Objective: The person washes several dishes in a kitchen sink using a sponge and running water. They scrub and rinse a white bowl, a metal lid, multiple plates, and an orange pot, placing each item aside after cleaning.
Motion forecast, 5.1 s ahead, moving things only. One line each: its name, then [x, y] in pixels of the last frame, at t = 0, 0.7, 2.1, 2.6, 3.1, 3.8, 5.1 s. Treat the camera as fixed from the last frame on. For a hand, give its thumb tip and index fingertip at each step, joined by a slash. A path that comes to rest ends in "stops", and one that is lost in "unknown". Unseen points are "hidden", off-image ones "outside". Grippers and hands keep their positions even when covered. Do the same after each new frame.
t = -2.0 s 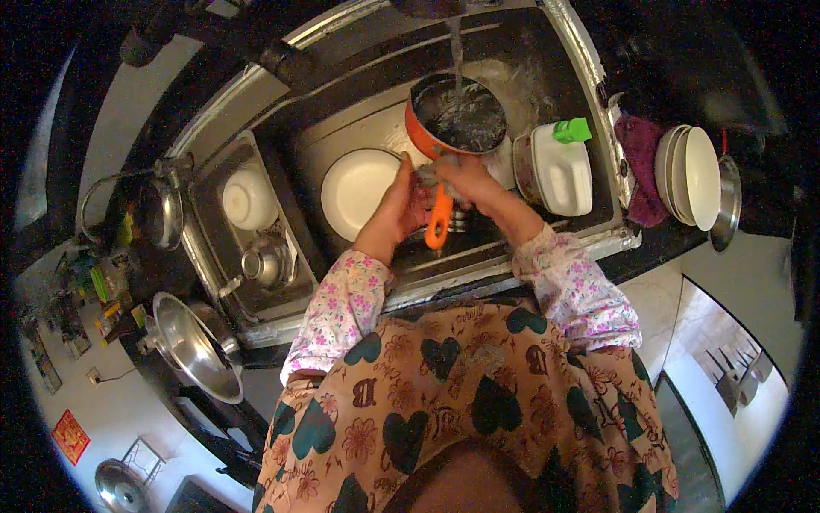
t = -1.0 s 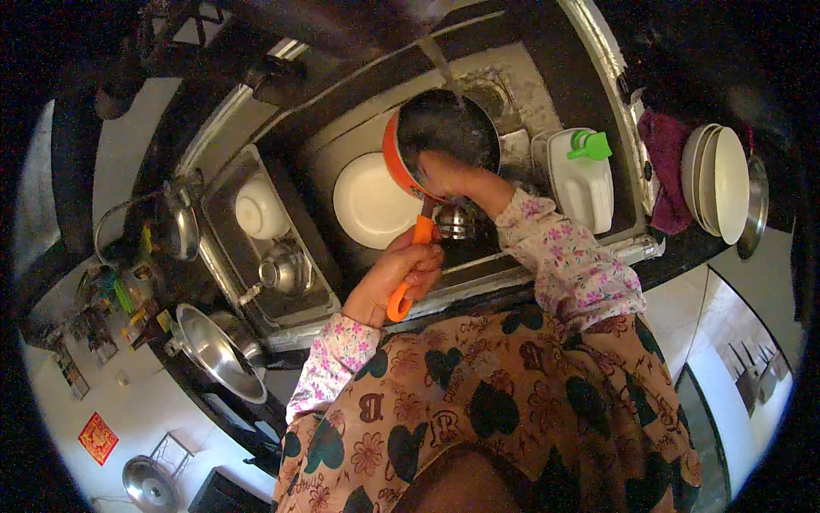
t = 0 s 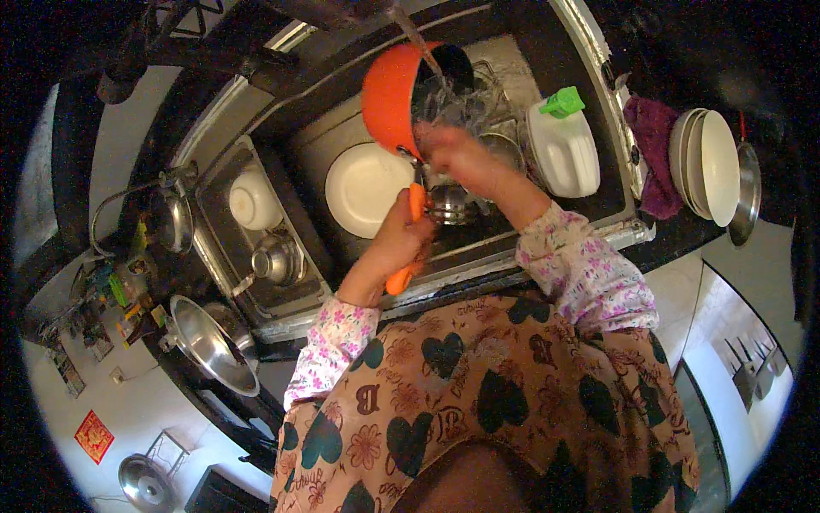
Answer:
orange saucepan with handle: [418, 103] [424, 128] [433, 140] [417, 129] [409, 128] [416, 95] [415, 131]
grey scrubbing cloth: [429, 136] [433, 102] [422, 105] [450, 115] [472, 102] [456, 112] [441, 108]
left hand: [431, 225]/[431, 206] [434, 253]/[439, 233] [437, 259]/[442, 239] [429, 251]/[431, 232] [423, 274]/[424, 251] [423, 243]/[413, 219] [344, 226]/[344, 208]
right hand: [424, 162]/[407, 152] [436, 129]/[427, 108] [422, 122]/[419, 112] [453, 120]/[450, 93] [476, 110]/[477, 102] [442, 136]/[436, 122] [408, 120]/[397, 70]

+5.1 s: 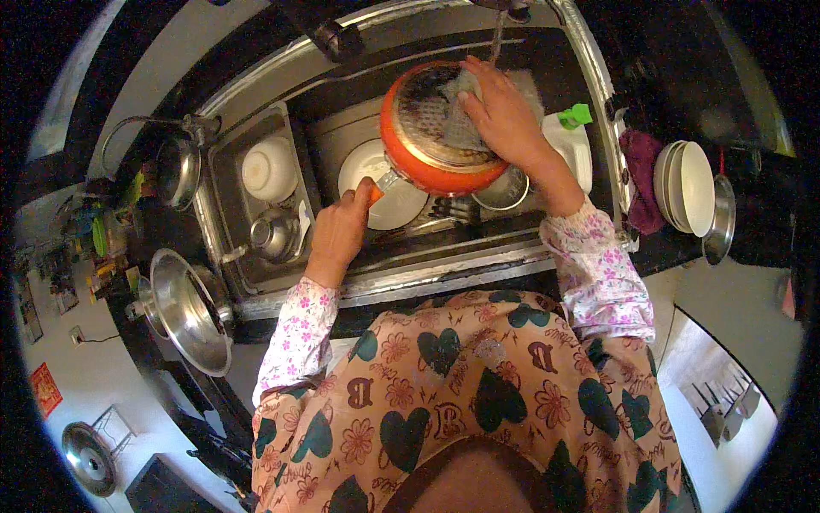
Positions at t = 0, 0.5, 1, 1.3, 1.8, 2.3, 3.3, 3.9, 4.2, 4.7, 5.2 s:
orange saucepan with handle: [445, 128] [470, 162] [461, 155] [475, 142] [468, 130] [467, 132] [431, 130] [470, 124] [472, 138] [447, 119] [443, 118]
grey scrubbing cloth: [480, 105] [461, 102] [474, 79] [455, 55] [473, 53] [472, 58] [461, 114] [448, 96] [450, 109] [453, 132] [453, 127]
left hand: [362, 203]/[367, 184] [355, 186]/[366, 166] [358, 201]/[358, 186] [428, 206]/[421, 213] [421, 194]/[415, 198] [420, 199]/[413, 204] [429, 204]/[426, 220] [449, 202]/[445, 211] [447, 217]/[444, 226] [428, 179]/[423, 191] [440, 189]/[436, 200]
right hand: [453, 109]/[452, 69] [449, 117]/[459, 111] [467, 74]/[456, 84] [440, 65]/[450, 55] [462, 68]/[460, 47] [448, 65]/[450, 57] [439, 133]/[441, 97] [427, 142]/[420, 121] [478, 72]/[469, 78] [448, 166]/[427, 136] [442, 129]/[415, 108]

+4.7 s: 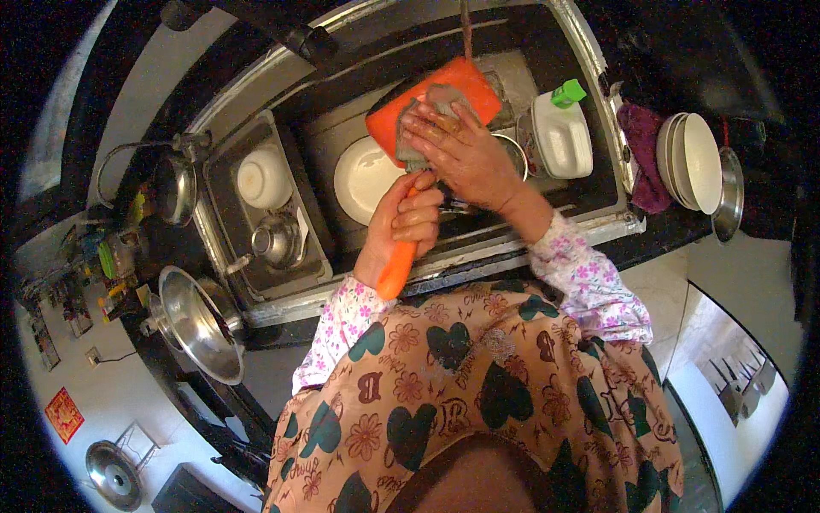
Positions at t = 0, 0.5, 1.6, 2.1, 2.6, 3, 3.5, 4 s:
orange saucepan with handle: [433, 109] [429, 108] [453, 76] [464, 75] [455, 93] [443, 93] [460, 109] [463, 111]
grey scrubbing cloth: [429, 126] [423, 121] [455, 163] [487, 182] stops
left hand: [420, 173]/[415, 186] [432, 183]/[429, 195] [417, 175]/[410, 176] [429, 164]/[415, 155] [438, 183]/[439, 179] [434, 185]/[435, 187] [452, 201]/[450, 200] [453, 205]/[452, 202]
right hand: [440, 157]/[414, 129] [429, 121]/[398, 101] [475, 121]/[449, 121] [516, 148]/[516, 132] [491, 134]/[484, 128] [499, 126]/[519, 136] [450, 96]/[457, 92] [456, 99]/[462, 98]

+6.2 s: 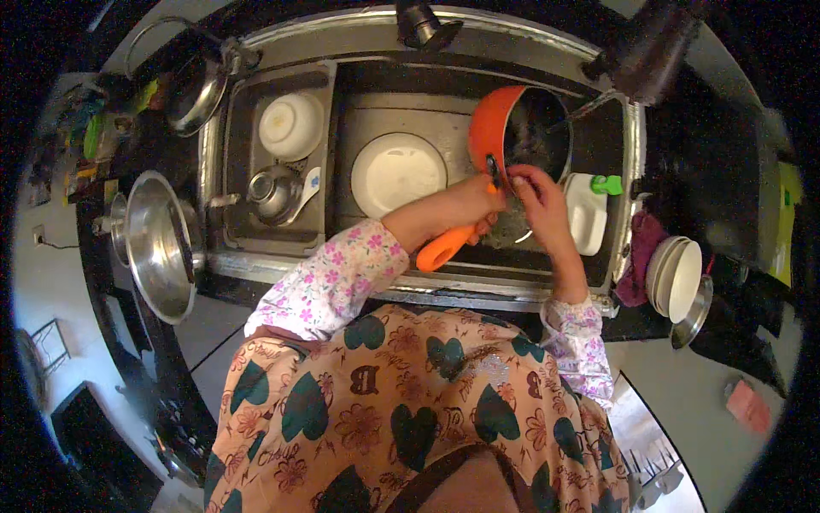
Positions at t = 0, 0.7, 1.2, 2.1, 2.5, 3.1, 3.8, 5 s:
orange saucepan with handle: [519, 137] [505, 139] [495, 169] [518, 190] [532, 153] [535, 142] [565, 143] [512, 145]
left hand: [508, 202]/[506, 206] [571, 140]/[558, 117] [634, 111]/[615, 96] [555, 140]/[541, 126] [561, 154]/[563, 123] [581, 152]/[581, 129] [509, 99]/[515, 111] [488, 178]/[500, 191]
right hand: [518, 184]/[513, 170] [521, 150]/[526, 141] [519, 158]/[521, 160] [559, 150]/[556, 155] [586, 152]/[571, 146] [598, 143]/[583, 138] [631, 186]/[610, 161] [498, 198]/[495, 187]

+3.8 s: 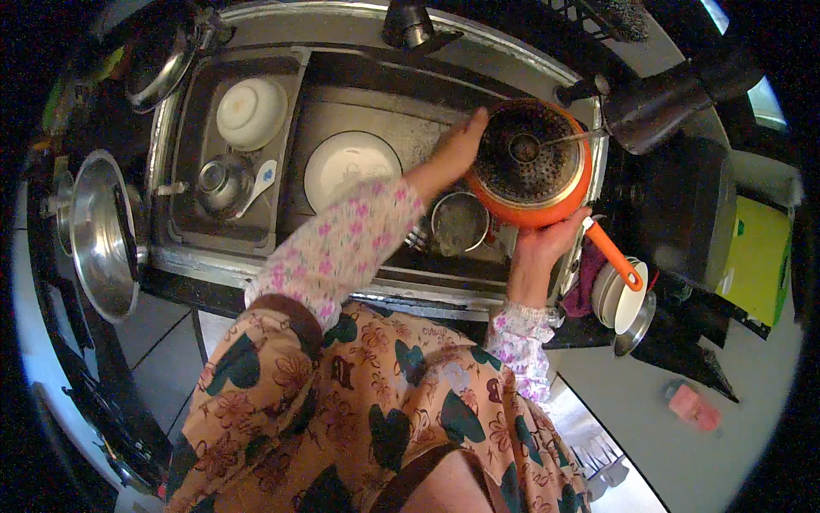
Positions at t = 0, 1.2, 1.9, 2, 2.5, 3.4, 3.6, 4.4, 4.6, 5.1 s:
orange saucepan with handle: [529, 162] [477, 159] [469, 150] [465, 150] [488, 164] [466, 158] [455, 142] [491, 167] [504, 206] [479, 152]
grey scrubbing cloth: [457, 224] hidden [452, 235] [459, 233] [507, 141] [493, 211] [490, 189] [513, 145] [536, 136] [508, 222]
left hand: [481, 113]/[482, 124] [448, 187]/[458, 202] [441, 195]/[463, 215] [443, 194]/[460, 213] [462, 209]/[459, 223] [443, 210]/[439, 232] [442, 197]/[438, 220] [446, 213]/[430, 230] [444, 231]/[428, 243] [417, 157]/[400, 147]
right hand: [589, 209]/[570, 183] [459, 211]/[457, 200] [449, 237]/[444, 226] [468, 239]/[464, 222] [514, 133]/[513, 106] [510, 172]/[487, 160] [489, 192]/[484, 178] [537, 140]/[534, 119] [572, 174]/[549, 145] [529, 196]/[506, 175]

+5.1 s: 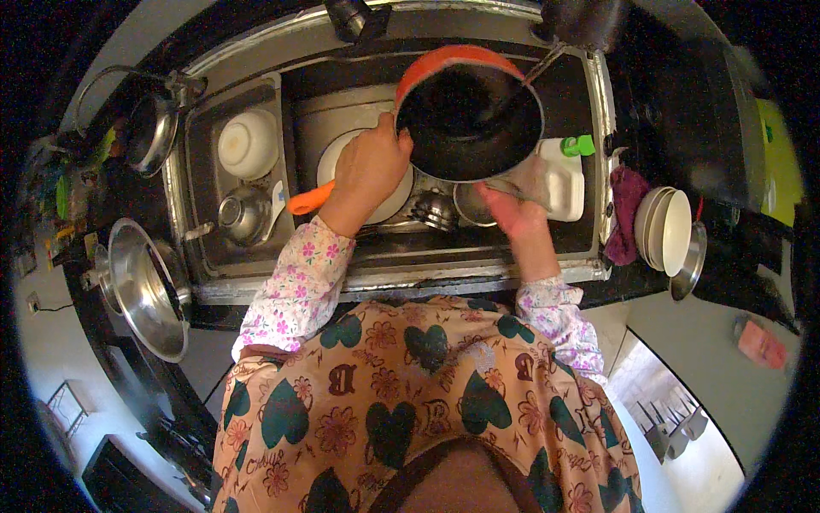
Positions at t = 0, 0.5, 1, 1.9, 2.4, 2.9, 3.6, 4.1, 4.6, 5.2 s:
orange saucepan with handle: [469, 114] [474, 128] [476, 125] [488, 135] [474, 130] [509, 130] [499, 144] [487, 143] [488, 150] [486, 124]
grey scrubbing cloth: [525, 180] [529, 104] [511, 137] [477, 101] [489, 133] [483, 146] [476, 161] [457, 143] [486, 127] [517, 176]
left hand: [407, 138]/[389, 133] [426, 198]/[421, 193] [454, 215]/[443, 221] [462, 209]/[440, 219] [461, 204]/[444, 216] [474, 212]/[454, 224] [469, 210]/[449, 220] [463, 208]/[449, 215] [468, 218]/[454, 224] [452, 192]/[446, 181]
right hand: [535, 146]/[508, 131] [529, 99]/[515, 71] [505, 126]/[503, 120] [456, 129]/[456, 118] [478, 145]/[475, 135] [376, 26]/[376, 1] [477, 176]/[472, 165] [451, 161]/[450, 151] [473, 138]/[471, 123] [510, 189]/[515, 169]

